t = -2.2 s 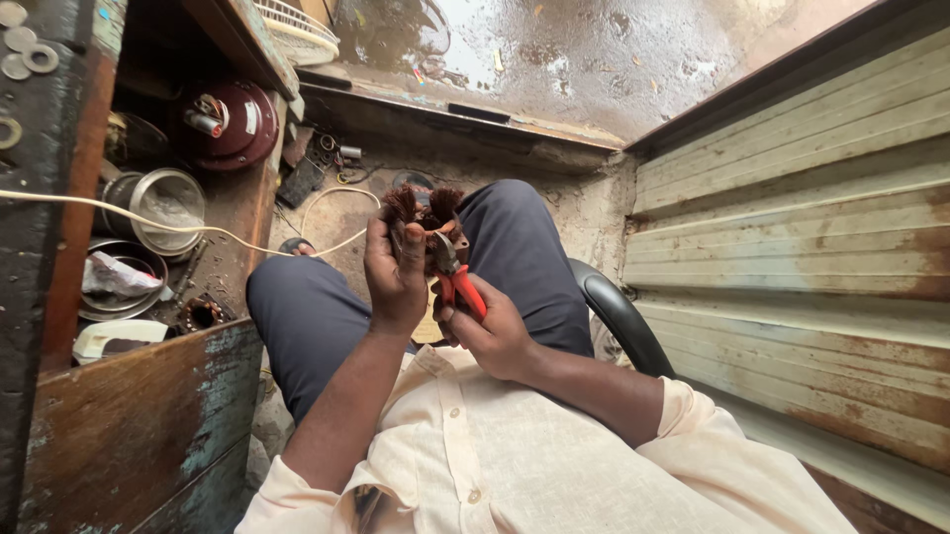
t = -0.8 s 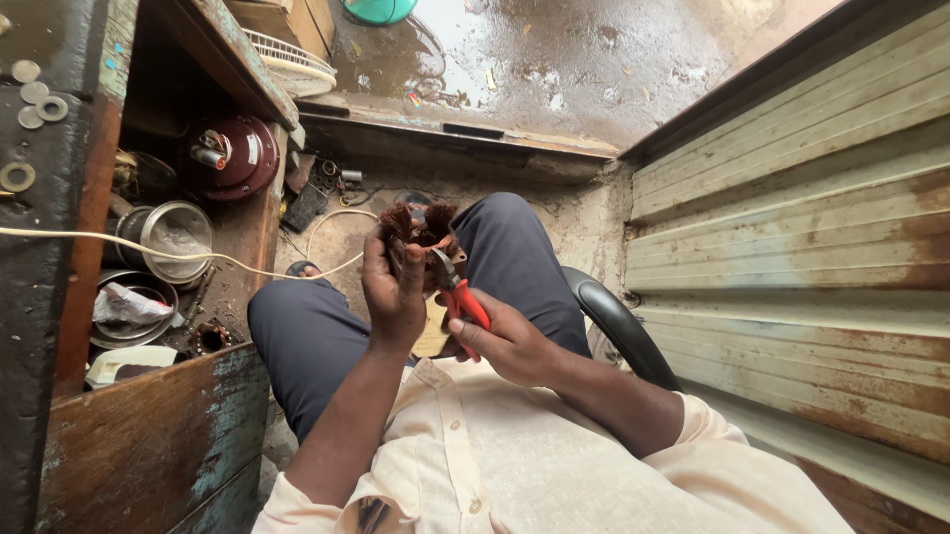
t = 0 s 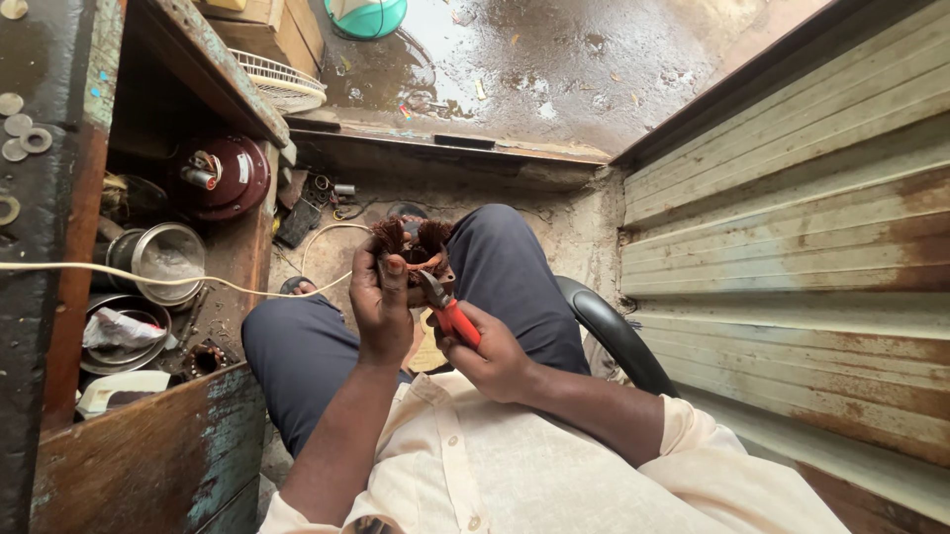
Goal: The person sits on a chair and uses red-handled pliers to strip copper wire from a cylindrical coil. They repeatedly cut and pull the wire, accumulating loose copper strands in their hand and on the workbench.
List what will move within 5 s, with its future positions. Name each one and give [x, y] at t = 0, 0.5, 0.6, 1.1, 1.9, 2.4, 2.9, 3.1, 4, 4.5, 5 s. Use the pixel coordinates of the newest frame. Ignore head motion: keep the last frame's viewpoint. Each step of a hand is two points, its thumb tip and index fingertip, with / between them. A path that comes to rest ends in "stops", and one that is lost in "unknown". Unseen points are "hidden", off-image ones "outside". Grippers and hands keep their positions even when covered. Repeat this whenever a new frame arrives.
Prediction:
copper wire stator coil: [417, 261] [414, 259] [416, 258] [425, 253] [428, 258] [431, 261] [427, 263] [427, 244] [431, 278] [433, 275] [483, 254]
red-handled cutting pliers: [450, 311] [450, 306] [453, 305] [461, 308] [462, 303] [464, 303] [458, 310] [461, 289] [466, 323] [470, 325] [515, 313]
left hand: [390, 264]/[397, 234] [394, 265]/[398, 235] [397, 265]/[401, 236] [433, 271]/[415, 233] [423, 269]/[418, 240] [387, 255]/[419, 231] [387, 246]/[435, 231] [387, 228]/[429, 212] [399, 257]/[433, 251] [414, 254]/[432, 246] [454, 235]/[465, 228]
right hand: [450, 347]/[437, 333] [445, 343]/[441, 328] [446, 341]/[443, 328] [451, 343]/[442, 323] [456, 341]/[447, 323] [457, 342]/[446, 323] [455, 351]/[448, 335] [456, 331]/[442, 310] [459, 362]/[451, 339] [459, 358]/[453, 335] [507, 336]/[498, 320]

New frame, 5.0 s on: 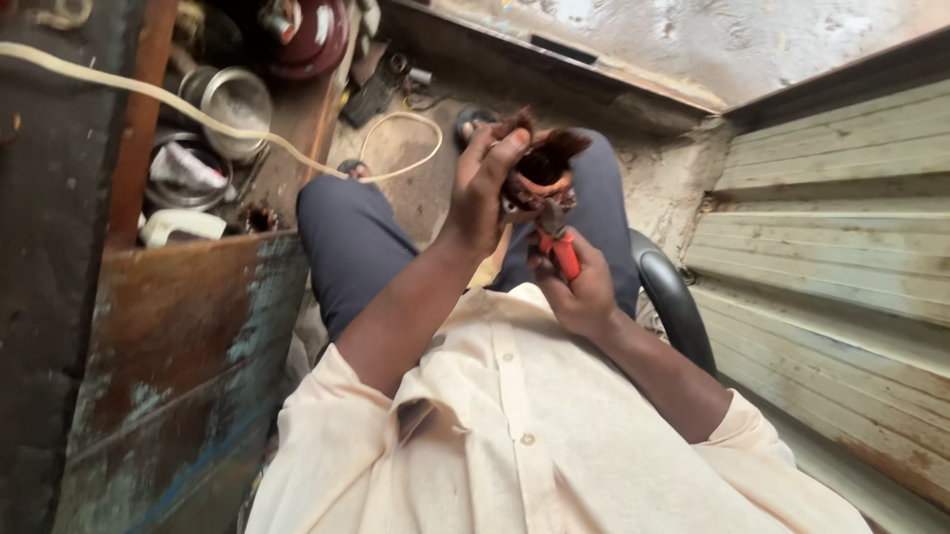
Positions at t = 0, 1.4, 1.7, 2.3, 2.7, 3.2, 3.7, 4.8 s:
copper wire stator coil: [542, 171] [523, 175] [521, 174] [532, 173] [544, 180] [532, 171] [529, 174] [538, 173]
left hand: [515, 140]/[527, 133] [492, 145]/[507, 145] [488, 146]/[503, 146] [499, 134]/[523, 144] [515, 140]/[538, 145] [498, 139]/[514, 138] [500, 144]/[511, 143] [505, 142]/[528, 140]
right hand: [542, 265]/[535, 246] [534, 270]/[523, 240] [536, 273]/[523, 243] [534, 261]/[527, 241] [565, 274]/[538, 262] [554, 273]/[540, 241] [555, 262]/[541, 243] [548, 264]/[536, 250]

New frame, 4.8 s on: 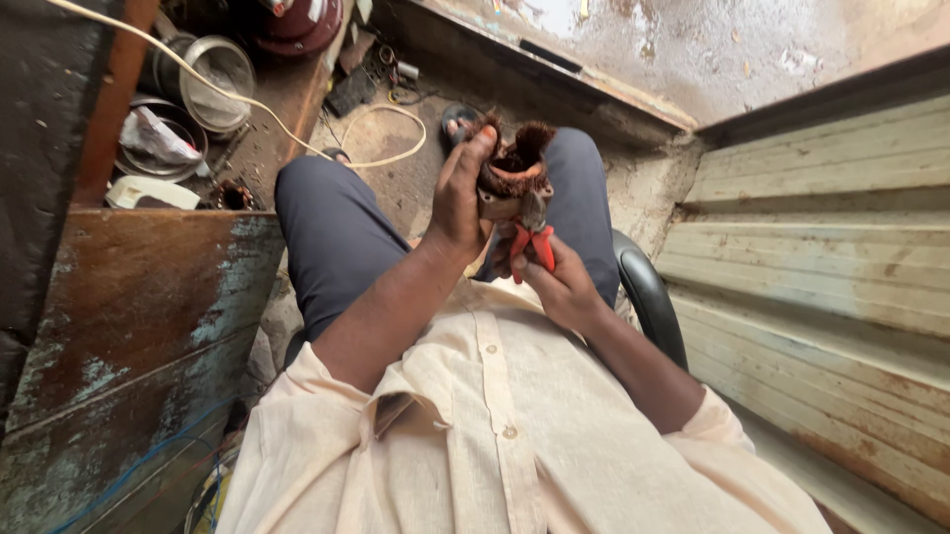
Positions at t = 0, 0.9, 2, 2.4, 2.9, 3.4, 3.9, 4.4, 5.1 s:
copper wire stator coil: [512, 171] [503, 167] [515, 172] [513, 178] [321, 254] outside outside outside outside
red-handled cutting pliers: [533, 237] [534, 239] [532, 239] [536, 242] [441, 244] [110, 230] [99, 217] [141, 232] [160, 207]
left hand: [482, 137]/[504, 139] [488, 143]/[495, 134] [488, 140]/[499, 139] [486, 141]/[499, 129] [268, 247]/[259, 217] outside outside outside outside
right hand: [519, 261]/[508, 247] [529, 262]/[511, 245] [509, 257]/[504, 246] [507, 255]/[504, 241] [409, 284]/[391, 261] [107, 300]/[80, 273] [91, 271]/[69, 257] [79, 263]/[61, 262] [130, 249]/[103, 225]

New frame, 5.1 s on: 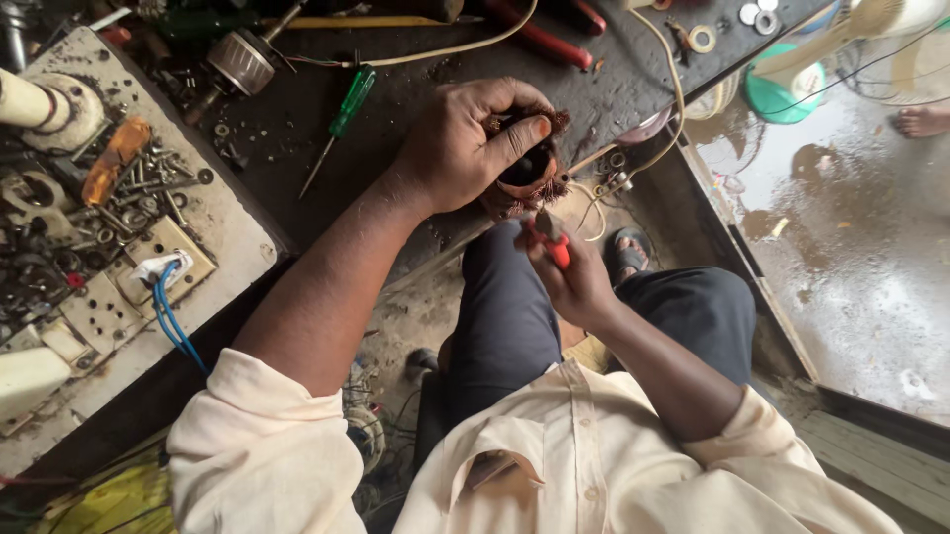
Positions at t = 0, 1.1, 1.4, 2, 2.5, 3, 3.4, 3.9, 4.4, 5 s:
red-handled cutting pliers: [552, 240] [571, 96] stops
left hand: [545, 123]/[546, 113] [548, 123]/[545, 104] [550, 119]/[546, 102] [547, 142]/[553, 117] [550, 133]/[552, 110] stops
right hand: [532, 250]/[528, 228] [585, 166]/[595, 121] [535, 202]/[540, 180] [563, 191]/[572, 186] [526, 260]/[566, 200] [506, 272]/[539, 197] [488, 276]/[520, 205] [532, 203]/[538, 181] [537, 197]/[532, 184] [561, 187]/[563, 184]

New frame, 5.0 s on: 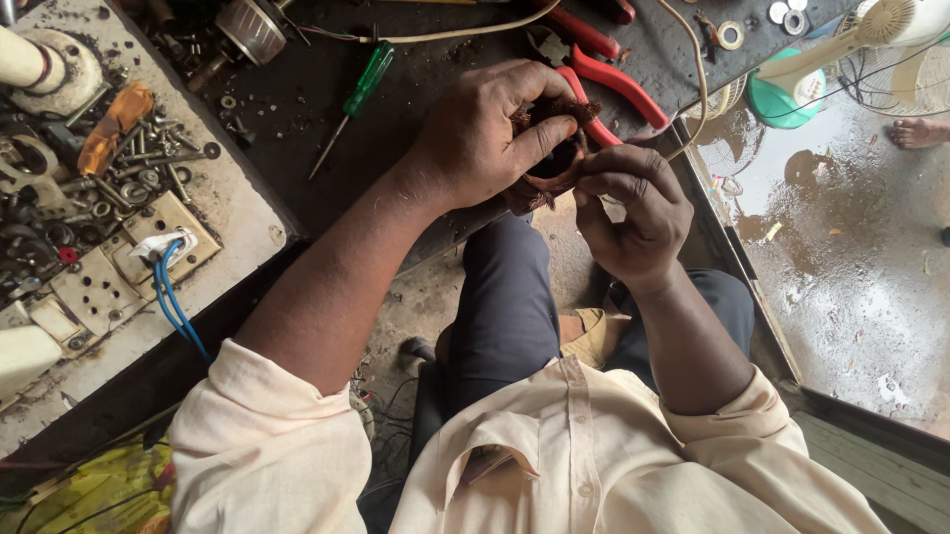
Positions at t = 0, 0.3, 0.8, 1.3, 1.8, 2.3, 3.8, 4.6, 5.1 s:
red-handled cutting pliers: [594, 86] [594, 86] [594, 86] [594, 86] [594, 86] [594, 86] [621, 171] [591, 252] [602, 249]
right hand: [583, 184]/[587, 181] [584, 189]/[592, 182] [582, 211]/[595, 185] [578, 208]/[596, 185] [558, 197]/[562, 187] [572, 202]/[574, 192] [629, 199]/[649, 170] [595, 300]/[583, 275] [620, 293]/[603, 267]

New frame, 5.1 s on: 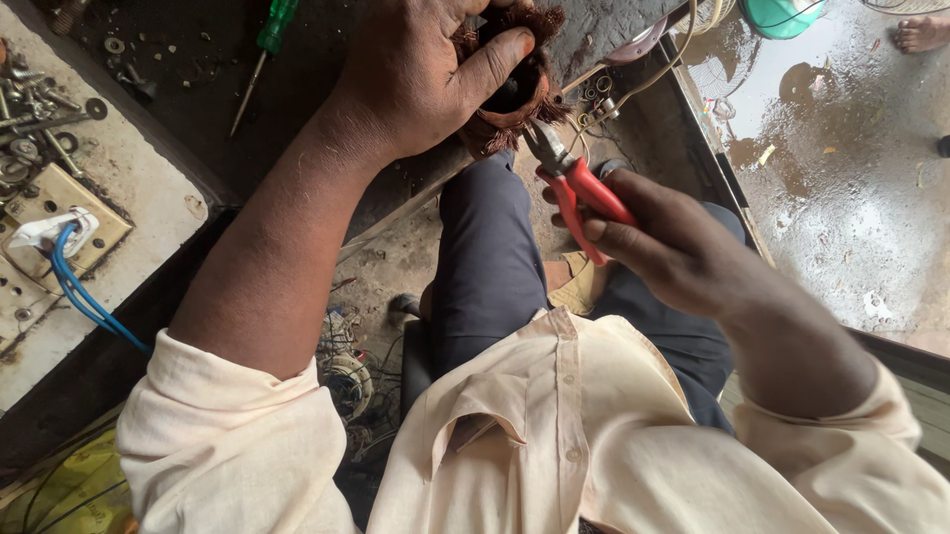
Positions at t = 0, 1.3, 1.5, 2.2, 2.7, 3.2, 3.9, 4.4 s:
copper wire stator coil: [508, 86] [508, 89] [502, 90] [518, 96] [513, 87] [508, 96] [523, 105] [517, 111]
red-handled cutting pliers: [572, 184] [598, 170] [575, 169] [555, 176] [550, 170] [555, 165] [561, 165] [559, 179]
left hand: [518, 42]/[510, 12] [512, 47]/[506, 25] [508, 46]/[500, 29] [520, 46]/[501, 41] [519, 39]/[518, 21] [515, 62]/[503, 35] [532, 55]/[548, 35] [525, 59]/[542, 53]
right hand: [592, 231]/[575, 205] [614, 202]/[619, 195] [581, 220]/[571, 187] [528, 216]/[523, 193] [533, 206]/[516, 180] [537, 200]/[526, 188] [537, 196]/[524, 176] [527, 208]/[535, 190]

